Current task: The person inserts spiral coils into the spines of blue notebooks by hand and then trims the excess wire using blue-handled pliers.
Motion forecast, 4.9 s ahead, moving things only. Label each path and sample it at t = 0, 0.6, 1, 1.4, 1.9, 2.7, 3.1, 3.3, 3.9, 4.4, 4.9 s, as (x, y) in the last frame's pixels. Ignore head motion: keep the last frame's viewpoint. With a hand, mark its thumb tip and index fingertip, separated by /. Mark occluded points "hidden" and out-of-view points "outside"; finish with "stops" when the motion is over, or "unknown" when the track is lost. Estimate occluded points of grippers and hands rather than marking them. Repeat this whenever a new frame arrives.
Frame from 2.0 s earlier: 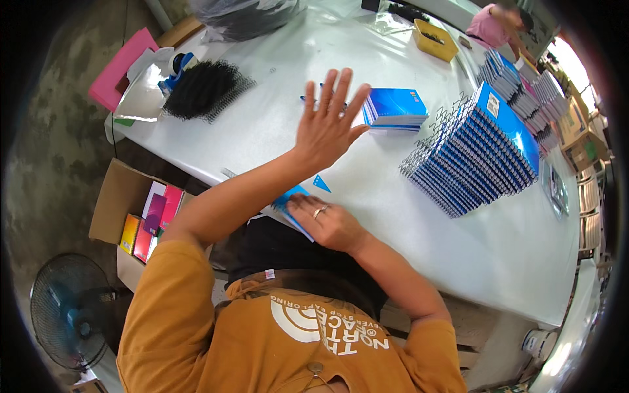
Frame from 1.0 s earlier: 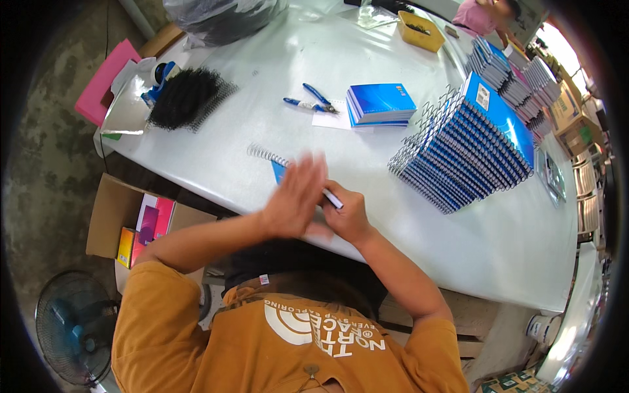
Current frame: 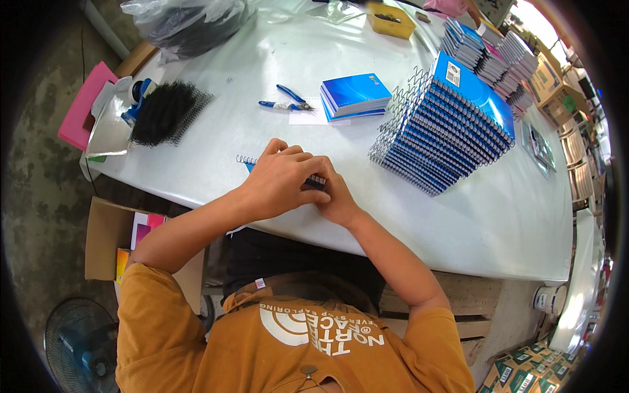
blue notebook: (275, 177) (493, 79) (497, 104) (481, 91) stops
blue notebook: (356, 90) (356, 90) (356, 90) (356, 90) (356, 90) (356, 90) (356, 90) (361, 86) (308, 113) (306, 157) (301, 161)
black spiral coil: (258, 162) (544, 75) (505, 93) (485, 76) (483, 73) (483, 73) (483, 73) (483, 73) (483, 73) hidden hidden
left hand: (319, 189)/(319, 179) (445, 74)/outside (488, 92)/(484, 68) (412, 47)/(395, 31) (231, 200)/(207, 183) (247, 199)/(238, 180) (303, 152)/(300, 125) (358, 112)/(359, 85) (260, 131)/(251, 111) (229, 118)/(228, 101) (211, 114)/(204, 114)
right hand: (303, 186)/(309, 166) (531, 145)/(522, 118) (532, 133)/(520, 117) (520, 130)/(524, 122) (287, 241)/(289, 200) (301, 242)/(299, 222) (307, 238)/(303, 222) (310, 232)/(306, 214) (315, 137)/(319, 111) (317, 165)/(315, 152) (316, 170)/(312, 154)

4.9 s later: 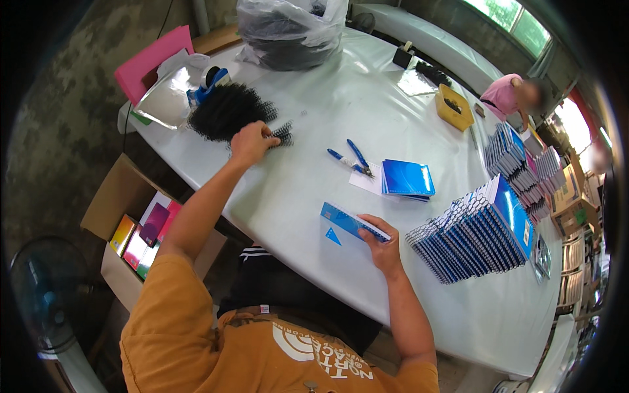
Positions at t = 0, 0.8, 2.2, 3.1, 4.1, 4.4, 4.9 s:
blue notebook: (353, 223) (353, 217) (314, 250) (321, 269) (326, 244) (486, 251) (513, 208)
black spiral coil: (275, 136) (321, 189) (287, 208) (270, 202) (322, 234) (484, 240) (500, 215)
left hand: (275, 137)/(267, 135) (322, 184)/(310, 199) (308, 291)/(301, 232) (323, 283)/(327, 240) (338, 261)/(349, 252) (450, 214)/(471, 183) (486, 173)/(480, 169)
right hand: (359, 232)/(359, 217) (360, 225)/(361, 210) (328, 258)/(327, 243) (309, 262)/(310, 241) (323, 252)/(325, 240) (490, 266)/(510, 261) (527, 246)/(533, 232)

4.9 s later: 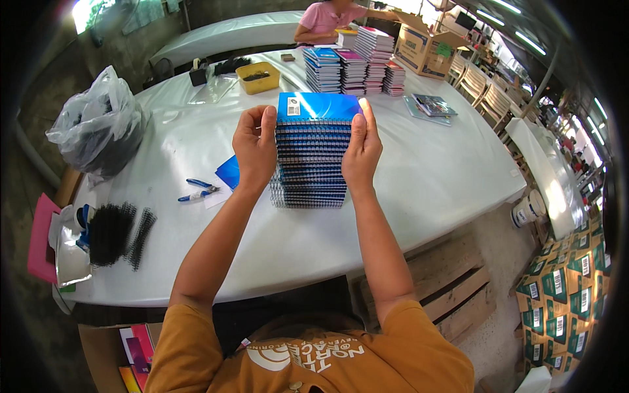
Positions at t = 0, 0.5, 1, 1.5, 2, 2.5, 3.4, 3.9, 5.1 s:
blue notebook: (229, 172) (236, 175) (214, 229) (217, 230) (220, 227) (220, 230) (219, 240) (216, 258) (210, 254)
black spiral coil: hidden hidden hidden hidden (184, 227) (168, 251) (184, 234) (171, 250) (198, 246)
left hand: (268, 109)/(269, 111) (235, 199)/(231, 186) (196, 238)/(195, 224) (135, 219)/(130, 217) (182, 225)/(186, 235) (188, 215)/(188, 234) (198, 241)/(189, 213) (239, 292)/(191, 257) (255, 277)/(234, 243)
right hand: (361, 118)/(367, 102) (259, 230)/(268, 194) (220, 228)/(219, 220) (223, 233)/(213, 220) (230, 227)/(222, 217) (232, 231)/(223, 221) (229, 241)/(220, 232) (223, 259)/(213, 247) (231, 256)/(223, 216)

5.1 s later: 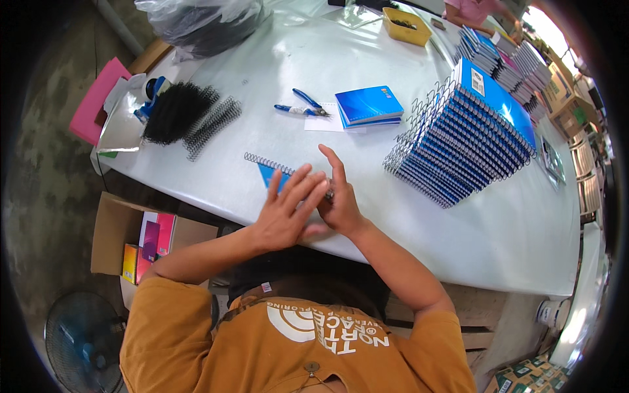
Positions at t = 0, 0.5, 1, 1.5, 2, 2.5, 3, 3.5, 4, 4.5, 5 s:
blue notebook: (289, 181) (286, 179) (525, 70) (503, 94) (503, 102) stops
blue notebook: (369, 104) (369, 104) (369, 104) (369, 104) (379, 98) (325, 137) (323, 154) (323, 157) (322, 158) (308, 177) (301, 179)
black spiral coil: (281, 168) (266, 171) (571, 69) (508, 78) (510, 83) (510, 83) hidden hidden hidden hidden hidden
black spiral coil: hidden hidden hidden hidden hidden hidden hidden (279, 143) (270, 134) (258, 146) (283, 164)
left hand: (326, 230)/(324, 183) (316, 194)/(321, 179) (526, 93)/(500, 25) (479, 67)/(465, 49) (381, 98)/(380, 80) (286, 139)/(284, 113) (234, 118)/(229, 106) (272, 136)/(270, 149) (280, 138)/(278, 134) (298, 198)/(268, 140) (315, 236)/(299, 178)
right hand: (310, 192)/(325, 146) (306, 192)/(321, 147) (575, 148)/(572, 126) (544, 141)/(537, 127) (505, 169)/(527, 176) (332, 153)/(336, 138) (329, 164)/(327, 149) (329, 160)/(327, 144) (329, 163)/(324, 148) (315, 181)/(310, 164) (310, 193)/(305, 165)

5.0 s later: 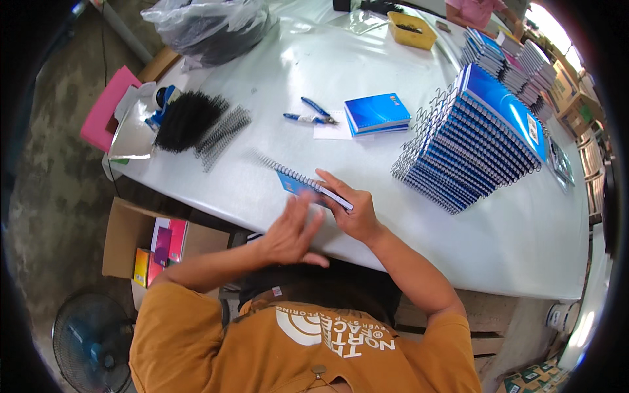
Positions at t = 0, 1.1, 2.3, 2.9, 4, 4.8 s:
blue notebook: (311, 190) (309, 186) (511, 108) stops
blue notebook: (376, 111) (376, 111) (376, 111) (376, 111) (308, 175) (314, 171)
black spiral coil: (293, 175) (290, 176) (497, 121) (494, 115) stops
left hand: (325, 245)/(308, 188) (340, 202)/(343, 191) (478, 72)/(459, 66) (387, 67)/(390, 56) (244, 135)/(240, 124) (265, 155)/(260, 171)
right hand: (320, 203)/(314, 175) (323, 196)/(331, 158) (549, 145)/(547, 130) (535, 188)/(562, 178) (318, 182)/(314, 166) (322, 175)/(316, 159)

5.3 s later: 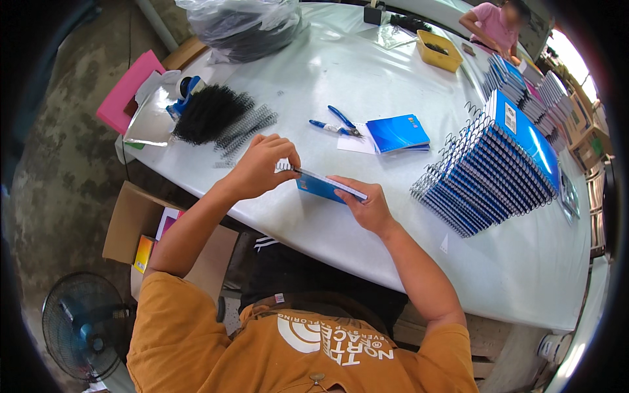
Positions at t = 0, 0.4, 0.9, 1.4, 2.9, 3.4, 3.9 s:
blue notebook: (328, 187) (316, 201) (315, 205) (322, 195) (319, 197) (316, 198) (321, 190)
black spiral coil: (282, 167) (243, 181) (264, 172) (285, 171) (285, 173) (283, 174) (312, 176)
left hand: (295, 180)/(298, 149) (303, 202)/(252, 151) (317, 221)/(273, 170) (309, 184)/(300, 150) (303, 193)/(293, 155) (327, 243)/(308, 188) (339, 251)/(334, 196)
right hand: (338, 194)/(331, 177) (327, 204)/(320, 189) (324, 206)/(320, 190) (329, 200)/(325, 185) (329, 200)/(323, 185) (328, 207)/(328, 176) (330, 210)/(345, 165)

